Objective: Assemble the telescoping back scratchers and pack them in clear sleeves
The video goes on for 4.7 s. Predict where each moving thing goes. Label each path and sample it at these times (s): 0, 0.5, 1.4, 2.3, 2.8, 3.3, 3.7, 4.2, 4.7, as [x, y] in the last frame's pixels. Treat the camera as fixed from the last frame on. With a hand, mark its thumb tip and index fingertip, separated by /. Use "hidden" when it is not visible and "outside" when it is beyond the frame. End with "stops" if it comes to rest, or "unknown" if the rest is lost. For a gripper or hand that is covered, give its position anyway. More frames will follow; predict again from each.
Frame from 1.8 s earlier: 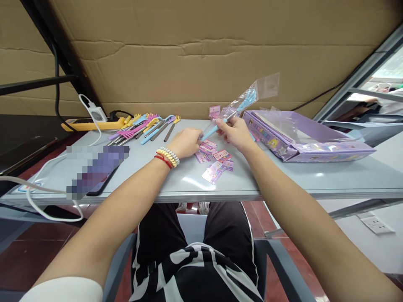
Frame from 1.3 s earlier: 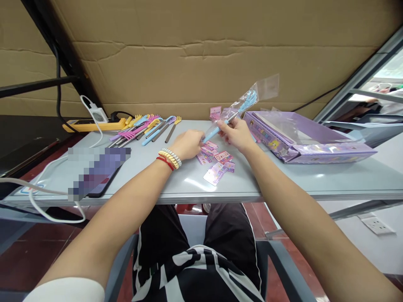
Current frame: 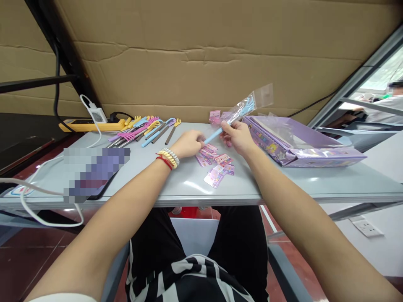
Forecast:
blue back scratcher in clear sleeve: [234, 117] [234, 118] [238, 112] [236, 116] [236, 111] [238, 113] [237, 110] [231, 108] [224, 123]
left hand: [202, 145]/[205, 145] [204, 146]/[206, 145] [203, 144]/[205, 141] [211, 150]/[214, 147] [220, 145]/[216, 143] [216, 143]/[210, 136] [217, 155]/[218, 154] [216, 144]/[209, 130] [198, 141]/[202, 140]
right hand: [220, 121]/[224, 130] [212, 132]/[217, 133] [212, 127]/[219, 130] [221, 120]/[226, 125] [218, 125]/[222, 125] [219, 124]/[225, 125] [216, 127]/[222, 127] [213, 134]/[215, 129] [227, 120]/[226, 125]

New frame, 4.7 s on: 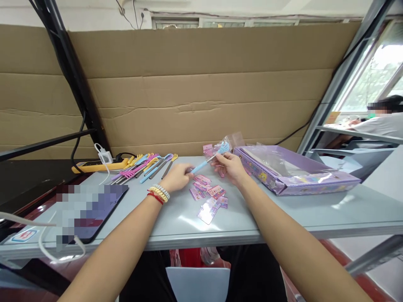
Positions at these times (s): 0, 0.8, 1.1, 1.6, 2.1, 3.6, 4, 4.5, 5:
blue back scratcher in clear sleeve: [213, 158] [199, 148] [197, 147] [195, 152] [193, 153] [202, 170] [203, 170] [205, 171] [202, 168]
pink header card: hidden [203, 179] [202, 174] [206, 160] [221, 155] [227, 158] [221, 160] [227, 159] [237, 153]
left hand: [192, 174]/[197, 173] [183, 167]/[185, 162] [181, 167]/[182, 162] [180, 168]/[181, 164] [180, 171]/[180, 170] [186, 182]/[185, 183] stops
right hand: [214, 155]/[215, 159] [200, 181]/[205, 177] [198, 176]/[211, 182] [207, 160]/[215, 172] [221, 156]/[224, 162] [227, 165]/[231, 165] [221, 166]/[224, 168] [231, 161]/[235, 163] [235, 157]/[238, 162]

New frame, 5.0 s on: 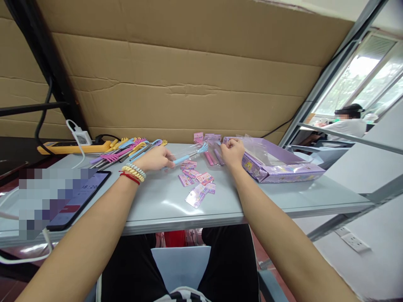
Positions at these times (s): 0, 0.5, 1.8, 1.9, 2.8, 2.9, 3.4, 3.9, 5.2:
pink header card: [227, 142] [216, 146] [227, 142] [227, 142] [222, 145] [221, 145] [218, 145] [211, 148] [211, 148]
right hand: [224, 146]/[228, 150] [211, 151]/[215, 155] [224, 148]/[224, 141] [224, 148]/[224, 142] [214, 151]/[221, 146] [214, 150]/[220, 147] [213, 148]/[220, 152] [212, 151]/[214, 152] [214, 154]/[210, 149]

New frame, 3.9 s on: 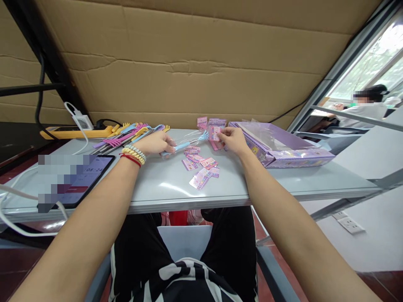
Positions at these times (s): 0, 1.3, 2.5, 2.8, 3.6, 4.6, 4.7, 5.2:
pink header card: [215, 133] [215, 132] [220, 130] [220, 129] [220, 132] [221, 132] [221, 132] [222, 127]
left hand: [176, 153]/[175, 154] [180, 153]/[179, 156] [184, 155]/[181, 158] [184, 165]/[181, 162] [183, 162]/[183, 160] [187, 161]/[184, 160] [187, 161]/[184, 160] [191, 157]/[184, 157]
right hand: [216, 135]/[218, 137] [218, 139]/[214, 133] [223, 128]/[222, 135] [222, 127]/[222, 131] [220, 132]/[220, 131] [221, 131]/[221, 133] [221, 132]/[221, 133] [221, 124]/[223, 129]

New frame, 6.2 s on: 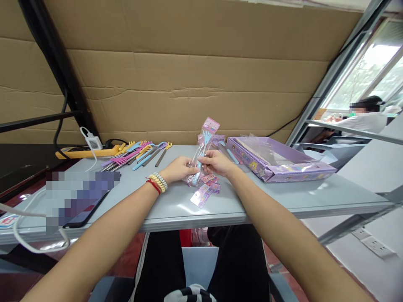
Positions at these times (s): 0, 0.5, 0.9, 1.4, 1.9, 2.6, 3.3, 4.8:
blue back scratcher in clear sleeve: [202, 153] [203, 153] [203, 151] [201, 160] [201, 160] [197, 164] [196, 141] [185, 145]
pink header card: [211, 126] [213, 128] [214, 125] [218, 134] [219, 134] [218, 142] [208, 114] [177, 126]
left hand: [204, 171]/[196, 173] [199, 171]/[192, 173] [197, 170]/[193, 172] [195, 178]/[186, 177] [195, 178]/[186, 177] [186, 179]/[177, 177] [192, 160]/[188, 163] [197, 157]/[192, 166]
right hand: [196, 160]/[201, 163] [196, 161]/[203, 165] [195, 165]/[199, 162] [204, 149]/[209, 153] [205, 148]/[211, 151] [217, 140]/[220, 143] [197, 162]/[206, 148] [190, 171]/[194, 171]

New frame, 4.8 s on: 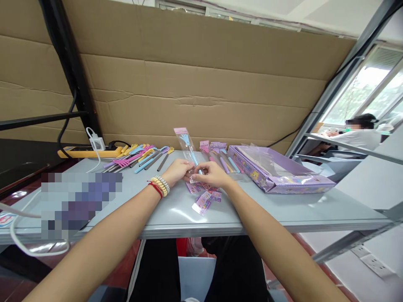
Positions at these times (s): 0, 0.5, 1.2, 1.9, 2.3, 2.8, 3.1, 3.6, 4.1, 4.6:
blue back scratcher in clear sleeve: [190, 151] [225, 147] [231, 158] stops
pink header card: [181, 132] [220, 133] [224, 145] stops
yellow telescoping back scratcher with gray handle: [165, 159] [165, 159] [165, 159] [165, 159] [165, 159] [165, 159] [165, 159] [169, 158] [199, 159] [207, 160]
left hand: [200, 163]/[194, 172] [191, 157]/[192, 154] [189, 165]/[189, 163] [176, 162]/[177, 160] [182, 173]/[182, 174] [179, 174]/[182, 173] [168, 162]/[169, 160] [161, 166]/[158, 165] [174, 161]/[176, 160] [188, 158]/[187, 158]
right hand: [192, 177]/[196, 177] [225, 162]/[227, 163] [225, 161]/[232, 162] [231, 151]/[229, 155] [210, 166]/[212, 170] [209, 167]/[210, 171] [209, 167]/[211, 171] [208, 167]/[210, 172] [206, 159]/[209, 162] [206, 155]/[211, 156]

